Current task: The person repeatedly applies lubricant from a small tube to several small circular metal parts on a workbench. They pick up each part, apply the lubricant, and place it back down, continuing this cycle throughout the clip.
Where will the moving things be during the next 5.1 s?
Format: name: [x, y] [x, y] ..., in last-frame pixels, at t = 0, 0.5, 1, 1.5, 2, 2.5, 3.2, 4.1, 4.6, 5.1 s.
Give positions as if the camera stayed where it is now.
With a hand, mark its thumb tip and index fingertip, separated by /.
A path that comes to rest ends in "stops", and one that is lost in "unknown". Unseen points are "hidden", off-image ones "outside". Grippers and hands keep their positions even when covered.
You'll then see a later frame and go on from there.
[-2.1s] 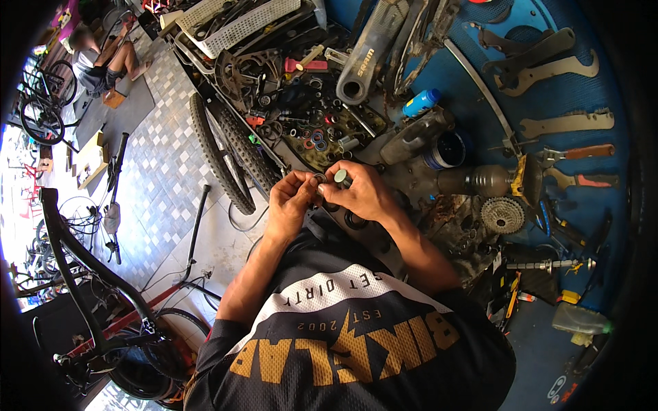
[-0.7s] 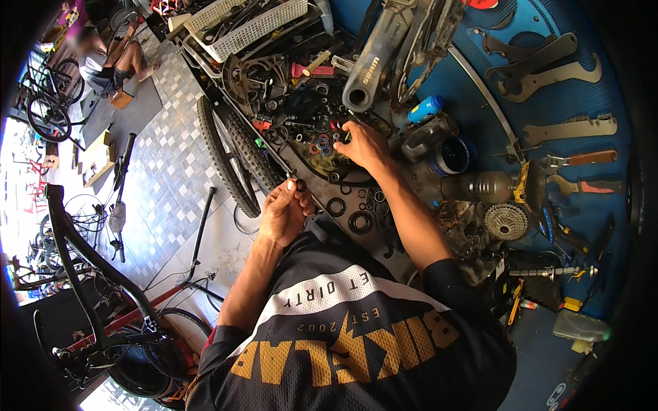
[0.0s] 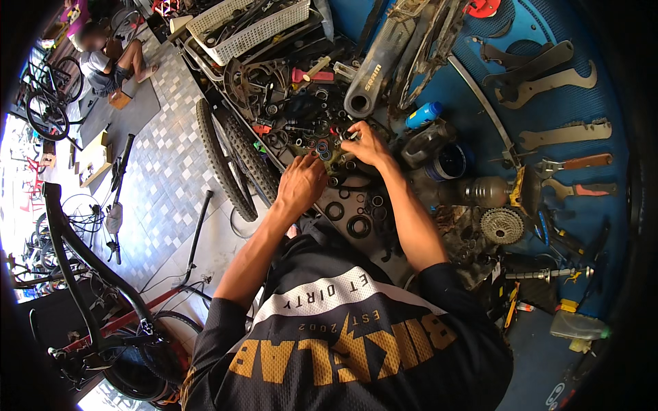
grease syringe with pale green plunger: [354, 136] [364, 140] [359, 154] [360, 164] [341, 171] [372, 153] [364, 160] [378, 154] [383, 193] [372, 198]
dark metal bearing ring: [347, 137] [349, 138] [338, 156] [316, 171] [315, 191] [310, 184] [316, 188] [312, 187] [316, 186] [317, 188]
left hand: [325, 176]/[319, 170] [325, 166]/[322, 161] [318, 161]/[316, 155] [301, 172]/[311, 173] [299, 189]/[310, 188] [293, 189]/[303, 184] [299, 197]/[308, 190] [299, 196]/[307, 188] [299, 197]/[307, 190] [302, 199]/[310, 193]
right hand: [342, 143]/[352, 130] [349, 136]/[352, 139] [341, 157]/[341, 154] [338, 162]/[335, 156] [314, 181]/[318, 174] [350, 144]/[344, 131] [325, 163]/[329, 155] [351, 148]/[342, 142] [457, 163]/[400, 153] [435, 172]/[388, 169]

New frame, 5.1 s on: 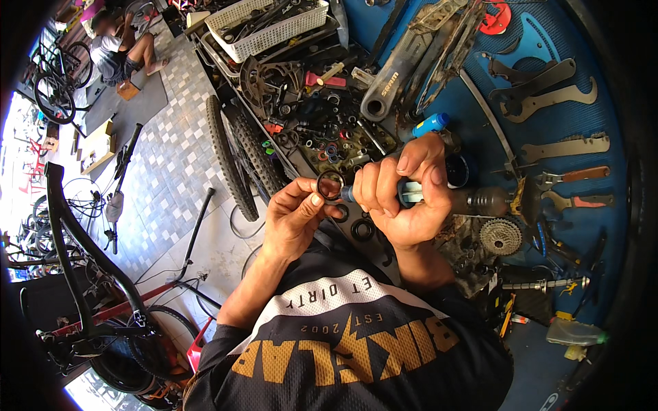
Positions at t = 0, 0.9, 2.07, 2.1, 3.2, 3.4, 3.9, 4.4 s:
grease syringe with pale green plunger: [389, 192] [393, 184] [399, 193] [403, 188] [372, 171] [371, 158] [353, 153] [334, 137]
dark metal bearing ring: [330, 186] [346, 197] [342, 194] [341, 195] [290, 187] [283, 189] [288, 188] [275, 196]
left hand: [315, 196]/[322, 190] [331, 202]/[339, 195] [327, 200]/[334, 195] [325, 199]/[332, 195] [282, 194]/[284, 190] [275, 196]/[277, 192] [281, 194]/[283, 192] [268, 202]/[269, 199]
right hand: [447, 170]/[405, 165] [439, 165]/[402, 165] [439, 171]/[406, 173] [443, 166]/[411, 166] [364, 169]/[366, 163] [362, 157]/[364, 150] [347, 154]/[346, 148] [330, 140]/[322, 121]

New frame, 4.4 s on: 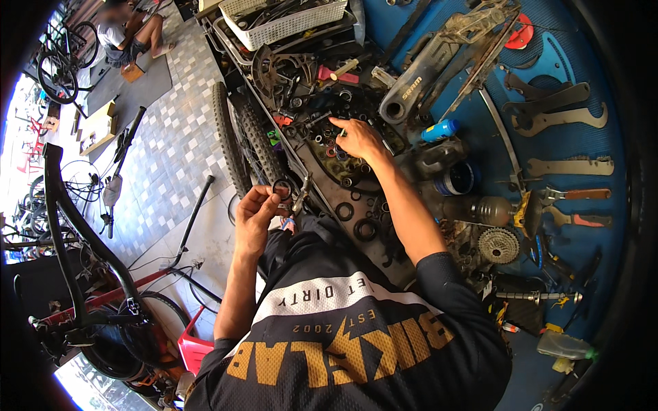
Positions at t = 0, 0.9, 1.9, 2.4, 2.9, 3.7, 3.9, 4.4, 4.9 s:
grease syringe with pale green plunger: [343, 134] hidden [377, 153] [383, 172] [378, 182] [374, 180] [376, 179] [377, 177] [381, 176]
dark metal bearing ring: [282, 190] [281, 189] [291, 185] [294, 185] [296, 188] [296, 188] [296, 188] [297, 188] [306, 187]
left hand: [274, 196]/[275, 194] [273, 194]/[276, 192] [284, 192]/[285, 190] [288, 191]/[289, 190] [289, 192]/[290, 190] [290, 192]/[290, 189] [290, 192]/[291, 190] [291, 193]/[292, 191] [299, 192]/[300, 191]
right hand: [339, 137]/[332, 116] [336, 133]/[334, 128] [366, 155]/[372, 152] [373, 174]/[374, 165] [368, 186]/[374, 168] [363, 184]/[370, 167] [366, 181]/[373, 164] [369, 179]/[373, 169] [371, 175]/[375, 171]

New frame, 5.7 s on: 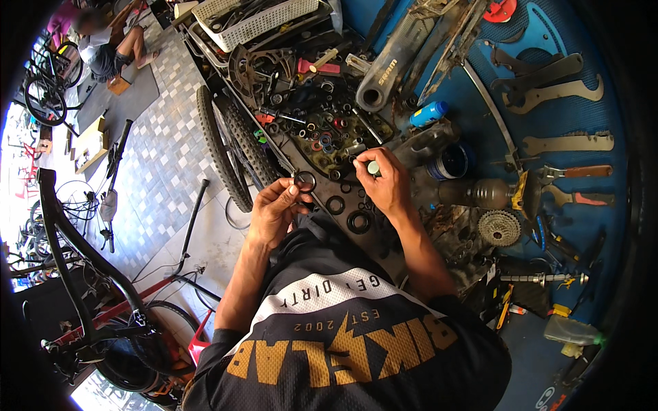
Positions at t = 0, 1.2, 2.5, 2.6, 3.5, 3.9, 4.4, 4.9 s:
grease syringe with pale green plunger: [373, 169] [357, 182] [365, 172] [363, 173] [347, 203] [346, 203] [346, 202] [346, 174]
dark metal bearing ring: [303, 182] [301, 181] [316, 181] [316, 181] stops
thin black seal ring: [345, 187] [346, 188] [334, 178] [333, 178] [322, 183] [318, 184] stops
left hand: [293, 186]/[299, 185] [290, 186]/[296, 184] [304, 186]/[310, 183] stops
right hand: [357, 164]/[363, 161] [352, 178]/[353, 174] [342, 174]/[343, 177] [340, 176]/[342, 178] [335, 196]/[335, 187] [331, 203]/[330, 196] [326, 200]/[329, 186] [323, 179]/[323, 180]

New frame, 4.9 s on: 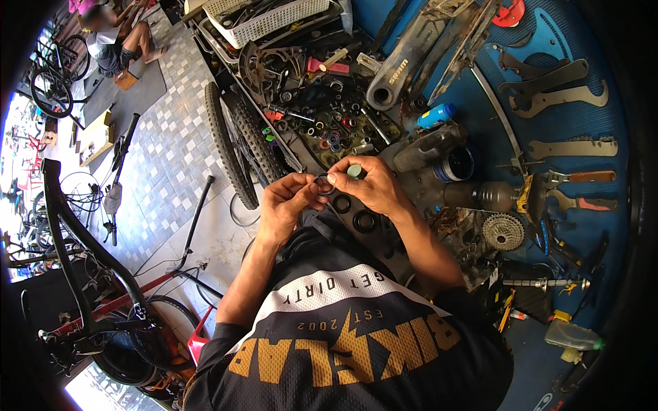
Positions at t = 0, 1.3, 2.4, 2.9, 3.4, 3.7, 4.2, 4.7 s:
grease syringe with pale green plunger: [355, 173] [355, 170] [362, 163] [359, 166] [356, 175] [358, 174] [364, 171] [368, 173]
dark metal bearing ring: [323, 184] [327, 184] [331, 172] [323, 171] [325, 177] [326, 181] [331, 180] [331, 179]
left hand: [312, 184]/[318, 182] [318, 178]/[322, 180] [319, 178]/[324, 181] [323, 182]/[324, 185] [325, 186]/[325, 191] [325, 189]/[326, 194] [327, 188]/[329, 193] [312, 179]/[327, 177]

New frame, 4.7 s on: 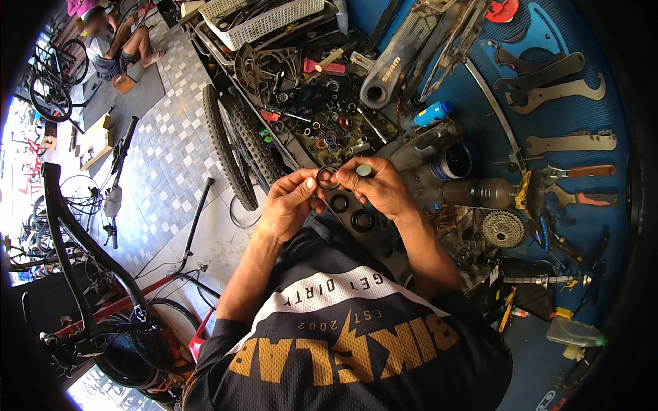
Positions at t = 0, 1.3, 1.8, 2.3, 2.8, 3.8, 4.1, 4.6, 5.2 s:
grease syringe with pale green plunger: [364, 172] [364, 168] [373, 166] [397, 177] [385, 181] [385, 184] [377, 187] [388, 191] [377, 161]
dark metal bearing ring: [327, 178] [332, 176] [317, 177] [325, 173] [328, 174] [344, 194] [341, 188] [338, 182] [299, 171]
left hand: [308, 178]/[323, 177] [318, 181]/[314, 168] [298, 169]/[308, 178] [309, 184]/[317, 173] [311, 186]/[317, 177] [326, 198]/[336, 194] [326, 192]/[336, 187] [320, 188]/[328, 184] [287, 176]/[292, 175]
right hand: [339, 173]/[336, 178] [341, 173]/[341, 177] [354, 149]/[343, 153] [452, 145]/[405, 129] [434, 153]/[390, 143] [429, 160]/[392, 158] [423, 163]/[385, 165] [431, 170]/[395, 166] [363, 161]/[365, 153]

